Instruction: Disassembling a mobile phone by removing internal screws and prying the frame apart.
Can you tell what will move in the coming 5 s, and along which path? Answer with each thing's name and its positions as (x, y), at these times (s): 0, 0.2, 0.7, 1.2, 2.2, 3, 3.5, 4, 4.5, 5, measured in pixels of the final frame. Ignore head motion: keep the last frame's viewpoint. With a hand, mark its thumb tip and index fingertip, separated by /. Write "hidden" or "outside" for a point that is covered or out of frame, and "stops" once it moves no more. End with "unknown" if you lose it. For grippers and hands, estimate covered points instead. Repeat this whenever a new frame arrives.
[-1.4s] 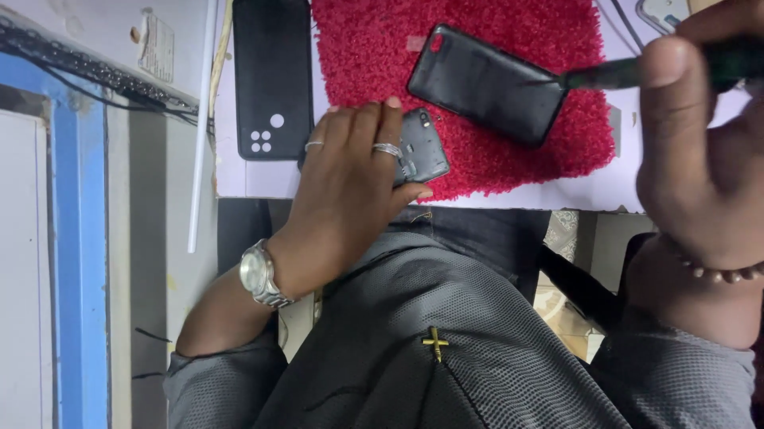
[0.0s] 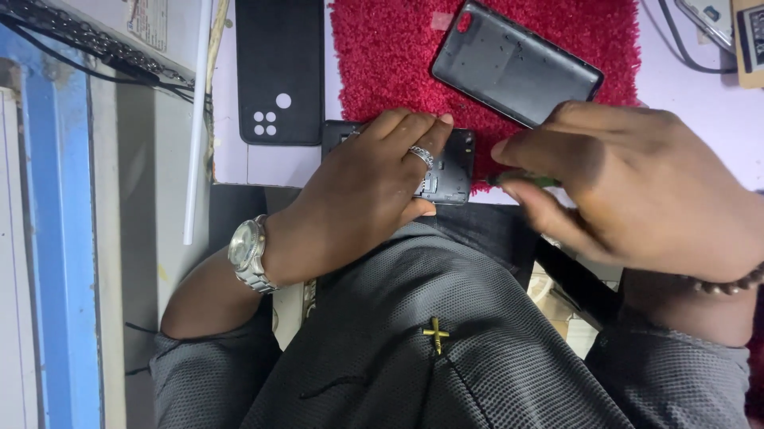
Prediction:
green-handled screwdriver: (525, 179) (534, 167) (526, 179) (510, 184) (498, 187) (512, 187) (515, 186) (530, 174) (560, 130) (672, 56)
black phone with exposed inner frame: (413, 162) (411, 164) (408, 168) (408, 166) (411, 166) (412, 168) (412, 169) (411, 168) (411, 170) (439, 208)
left hand: (429, 213)/(446, 126) (427, 213)/(447, 126) (430, 216)/(446, 132) (427, 217)/(446, 128) (429, 219)/(413, 173) (428, 222)/(445, 138) (430, 220)/(442, 139) (431, 221)/(421, 164) (428, 219)/(440, 135) (487, 187)/(518, 101)
right hand: (510, 189)/(506, 151) (481, 180)/(549, 143) (532, 196)/(519, 158) (534, 201)/(522, 182) (537, 190)/(497, 178) (508, 220)/(510, 173) (515, 206)/(505, 173) (531, 196)/(506, 145) (570, 110)/(573, 103) (698, 8)/outside

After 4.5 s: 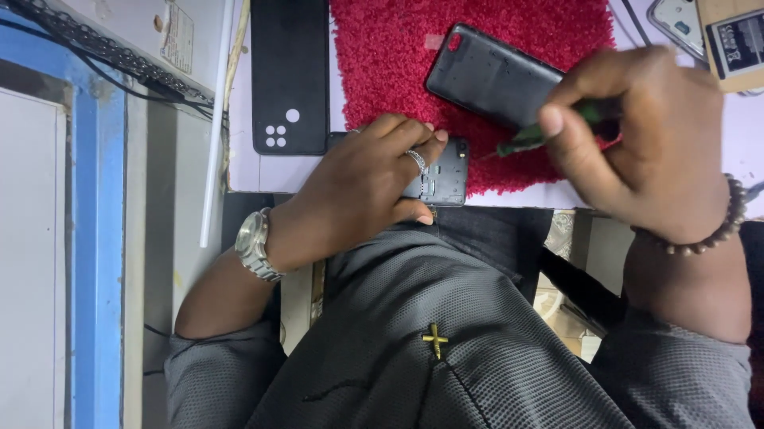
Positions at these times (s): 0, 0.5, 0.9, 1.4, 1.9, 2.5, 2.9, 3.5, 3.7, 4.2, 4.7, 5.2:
green-handled screwdriver: (544, 131) (632, 60) (692, 34) (557, 136) (519, 145) (516, 156) (524, 141) (526, 116) (524, 128) (496, 175) (482, 192) (482, 187)
black phone with exposed inner frame: (411, 169) (435, 198) (435, 198) (432, 178) (403, 178) (408, 174) (415, 176) stops
left hand: (430, 221)/(438, 142) (483, 189)/(508, 109) (505, 166)/(523, 83) (416, 219)/(431, 136) (408, 218)/(428, 146) (411, 220)/(426, 146) (412, 220)/(429, 142) (412, 216)/(424, 144) (413, 219)/(423, 144) (415, 219)/(402, 176) (411, 217)/(419, 152) (411, 219)/(418, 151)
right hand: (551, 112)/(555, 107) (646, 19)/(659, 11) outside/(709, 1) (537, 123)/(551, 104) (509, 131)/(518, 119) (491, 154)/(522, 134) (512, 128)/(530, 107) (500, 99)/(538, 92) (507, 130)/(538, 87) (490, 173)/(487, 144) (501, 213)/(489, 187) (461, 215)/(506, 179)

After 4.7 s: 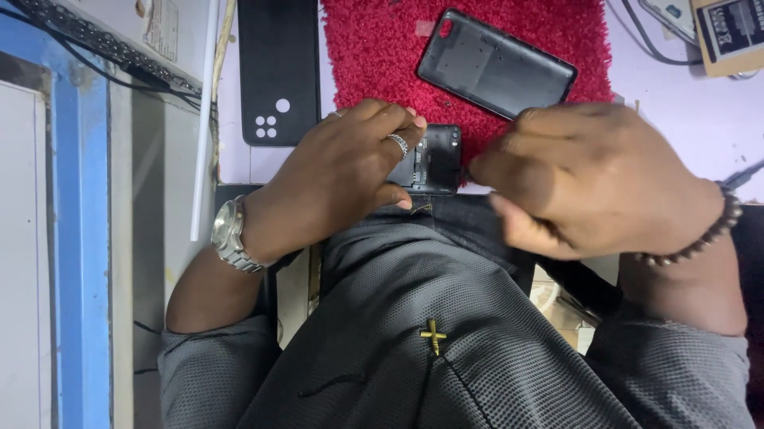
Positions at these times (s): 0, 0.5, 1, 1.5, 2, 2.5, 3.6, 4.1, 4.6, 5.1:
green-handled screwdriver: (473, 174) (473, 170) (498, 155) (488, 164) (488, 167) (506, 156) (511, 149) (508, 147) (601, 66) (618, 38)
black phone with exposed inner frame: (406, 156) (404, 156) (404, 159) (399, 158) (399, 159) (399, 159) (400, 160) (400, 160) (402, 159) (424, 188)
left hand: (404, 205)/(410, 138) (404, 207)/(409, 137) (428, 209)/(422, 118) (436, 205)/(438, 141) (434, 207)/(436, 141) (437, 207)/(435, 142) (442, 206)/(435, 142) (441, 208)/(434, 144) (452, 206)/(449, 130) (510, 157)/(524, 86)
right hand: (493, 195)/(480, 169) (452, 199)/(497, 160) (469, 174)/(485, 133) (486, 180)/(489, 152) (500, 181)/(483, 153) (490, 160)/(494, 152) (494, 157)/(495, 143) (490, 157)/(493, 144) (573, 63)/(596, 63) (598, 37)/(618, 6)

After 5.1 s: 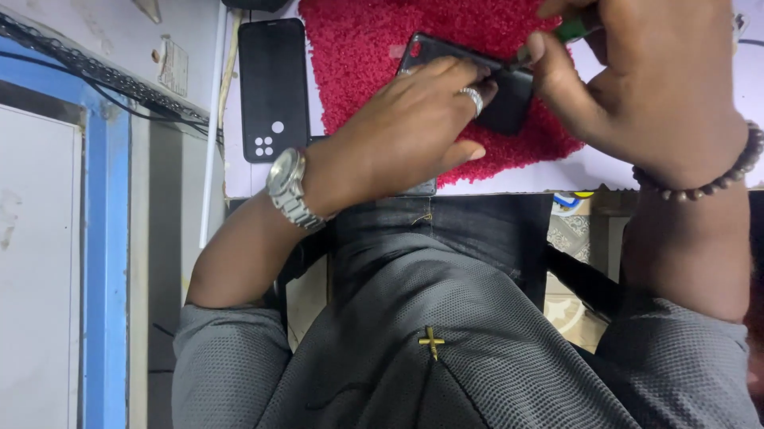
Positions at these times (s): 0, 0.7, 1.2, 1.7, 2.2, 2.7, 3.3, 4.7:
green-handled screwdriver: (559, 37) (476, 122) (460, 129) (415, 158) (451, 136) (423, 155) (413, 164) (528, 50)
black phone with exposed inner frame: (406, 188) (385, 164) (379, 162) (382, 160) (383, 161) (383, 160) (382, 157) (362, 155)
left hand: (482, 153)/(488, 88) (393, 215)/(389, 130) (391, 212)/(375, 146) (391, 209)/(364, 172) (394, 211)/(376, 160) (392, 209)/(362, 179) (394, 211)/(387, 132) (440, 186)/(450, 121)
right hand: (541, 38)/(553, 9) (449, 121)/(469, 94) (439, 119)/(461, 126) (415, 156)/(437, 171) (420, 155)/(470, 124) (401, 188)/(442, 153) (395, 176)/(442, 168) (522, 22)/(551, 13)

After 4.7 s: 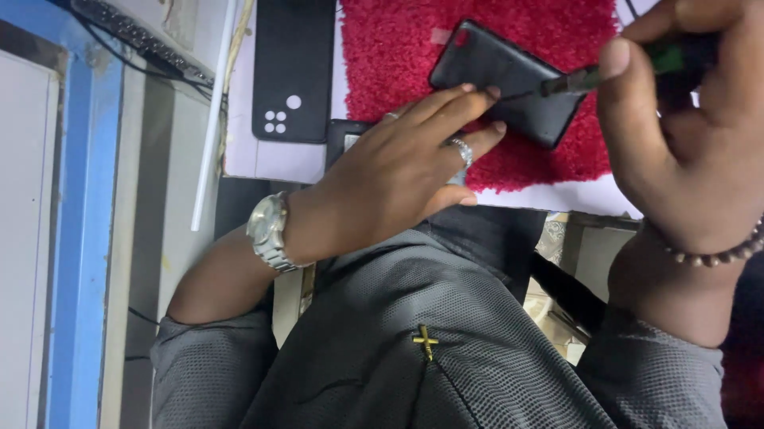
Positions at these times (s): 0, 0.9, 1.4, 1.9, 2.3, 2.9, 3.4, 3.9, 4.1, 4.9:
green-handled screwdriver: (615, 73) (754, 59) (593, 132) (539, 120) (541, 90) (533, 97) (535, 101) (512, 111) (519, 103) (524, 120)
black phone with exposed inner frame: (394, 153) (397, 179) (400, 168) (399, 163) stops
left hand: (473, 198)/(501, 132) (456, 215)/(452, 135) (475, 215)/(440, 131) (450, 225)/(426, 124) (439, 211)/(416, 122) (438, 210)/(416, 122) (438, 210)/(417, 123) (437, 213)/(412, 132) (438, 212)/(412, 128) (439, 212)/(418, 118)
right hand: (619, 40)/(651, 36) outside (561, 101)/(572, 98) (528, 109)/(547, 91) (533, 74)/(542, 61) (518, 89)/(531, 73) (516, 95)/(530, 80) (490, 113)/(505, 81) (478, 103)/(514, 76) (496, 106)/(515, 95)

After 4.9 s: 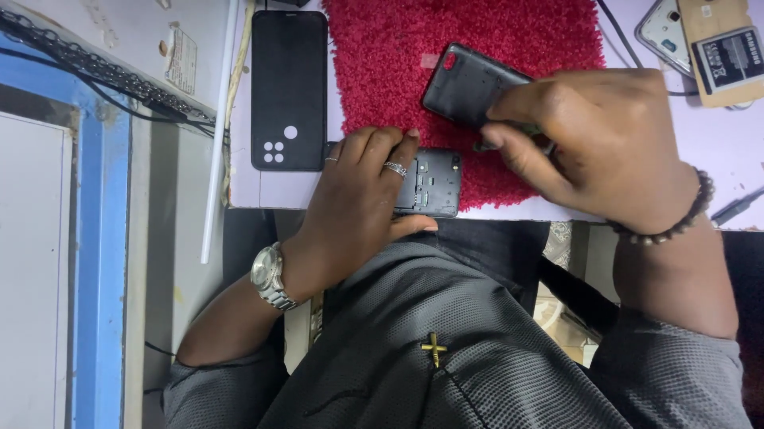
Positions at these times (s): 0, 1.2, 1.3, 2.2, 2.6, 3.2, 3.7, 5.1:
green-handled screwdriver: (516, 138) (519, 141) (506, 143) (615, 134) (597, 137) (586, 136) (587, 135) (574, 142)
black phone with exposed inner frame: (402, 180) (400, 180) (400, 180) (426, 177) stops
left hand: (441, 228)/(414, 138) (436, 229)/(415, 138) (435, 229)/(413, 140) (447, 231)/(448, 142) (455, 228)/(450, 138) (453, 229)/(450, 140) (452, 231)/(450, 140) (422, 173)/(420, 182)
right hand: (487, 127)/(505, 115) (492, 133)/(493, 116) (501, 148)/(494, 113) (683, 109)/(678, 113) (658, 108)/(649, 126) (643, 110)/(636, 125) (642, 107)/(634, 124) (624, 129)/(624, 113)

